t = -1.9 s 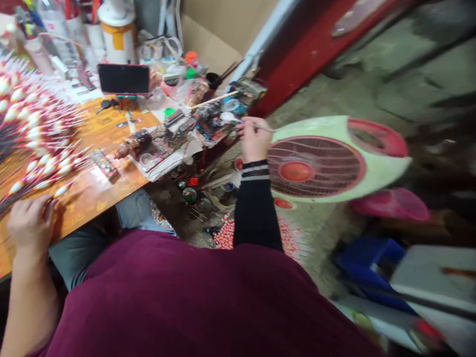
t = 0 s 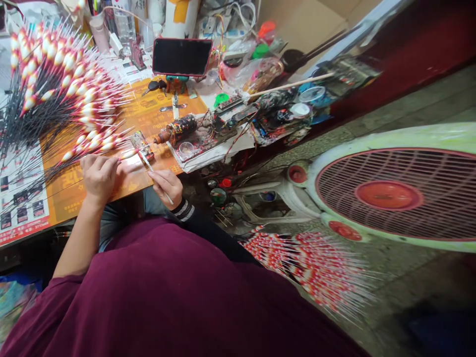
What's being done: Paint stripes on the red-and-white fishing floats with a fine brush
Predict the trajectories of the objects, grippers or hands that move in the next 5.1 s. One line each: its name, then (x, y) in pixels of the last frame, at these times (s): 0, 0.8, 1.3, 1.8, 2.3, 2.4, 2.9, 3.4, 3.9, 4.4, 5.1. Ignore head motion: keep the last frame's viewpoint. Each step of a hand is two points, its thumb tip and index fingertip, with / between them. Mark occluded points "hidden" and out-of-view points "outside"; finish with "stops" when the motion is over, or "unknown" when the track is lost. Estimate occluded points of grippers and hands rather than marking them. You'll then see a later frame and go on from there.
small bunch of red-and-white fishing floats: (128, 154) (127, 154) (106, 151) (107, 149) (114, 157) (115, 157) (122, 154) stops
left hand: (119, 160)/(117, 162) (120, 160)/(119, 161) (84, 160)/(84, 162) (94, 150)/(90, 159) (108, 164)/(105, 165) (109, 163)/(106, 166) (114, 161)/(111, 166) (113, 163)/(111, 167) (114, 163)/(111, 167) (114, 163)/(111, 166) (118, 160)/(116, 162)

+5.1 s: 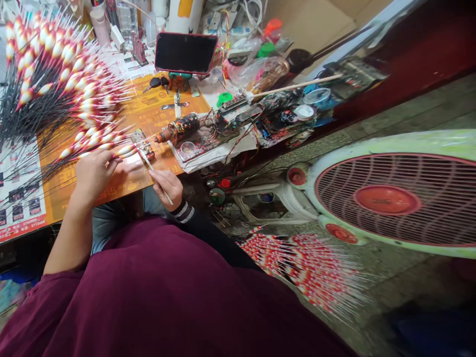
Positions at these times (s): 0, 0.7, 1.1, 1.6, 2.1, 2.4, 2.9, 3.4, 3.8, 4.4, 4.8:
small bunch of red-and-white fishing floats: (125, 150) (114, 154) (120, 150) (127, 149) (126, 150) (126, 151) (120, 149) (88, 156) (93, 154) (108, 151) (113, 155)
left hand: (117, 158)/(115, 160) (101, 162)/(103, 169) (111, 157)/(112, 163) (117, 155)/(117, 160) (116, 156)/(119, 160) (117, 156)/(119, 161) (108, 156)/(108, 163) (75, 162)/(74, 164) (82, 152)/(80, 155) (105, 159)/(99, 164) (108, 162)/(104, 169)

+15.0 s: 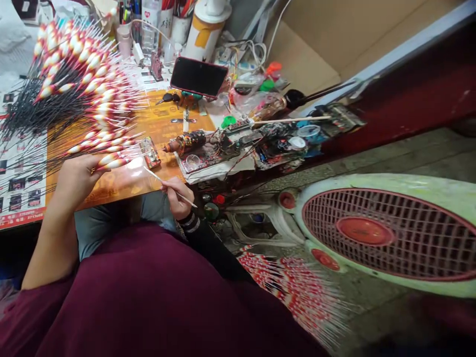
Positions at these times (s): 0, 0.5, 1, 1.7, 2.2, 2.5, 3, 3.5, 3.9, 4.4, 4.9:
fine paintbrush: (170, 187) (165, 185) (161, 185) (159, 184) (160, 183) (163, 186) (164, 189) (165, 191) (165, 189) stops
small bunch of red-and-white fishing floats: (111, 162) (126, 156) (126, 155) (126, 155) (129, 155) (130, 152) (101, 140) (113, 137) (116, 149) (123, 154) (128, 151)
left hand: (107, 168)/(106, 170) (120, 163)/(114, 168) (120, 163)/(114, 169) (121, 163)/(115, 168) (122, 162)/(119, 167) (122, 160)/(120, 164) (93, 147)/(91, 153) (109, 137)/(100, 150) (112, 157)/(103, 161) (117, 162)/(112, 166) (121, 161)/(115, 166)
right hand: (168, 189)/(160, 185) (164, 189)/(157, 183) (160, 192)/(153, 180) (158, 190)/(151, 179) (159, 190)/(152, 179) (162, 190)/(155, 181) (161, 193)/(156, 183) (161, 191)/(154, 183) (162, 191)/(156, 184) (162, 191)/(156, 183) (160, 191)/(153, 180)

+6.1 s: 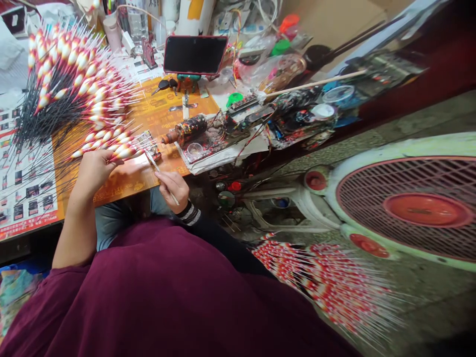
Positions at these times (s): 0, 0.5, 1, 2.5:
small bunch of red-and-white fishing floats: (123, 152) (123, 152) (125, 151) outside
left hand: (119, 163)/(117, 167) (120, 162)/(115, 168) (121, 161)/(116, 168) outside
right hand: (160, 186)/(152, 175) (159, 187)/(152, 175) (160, 185)/(152, 174) (153, 178)/(147, 175)

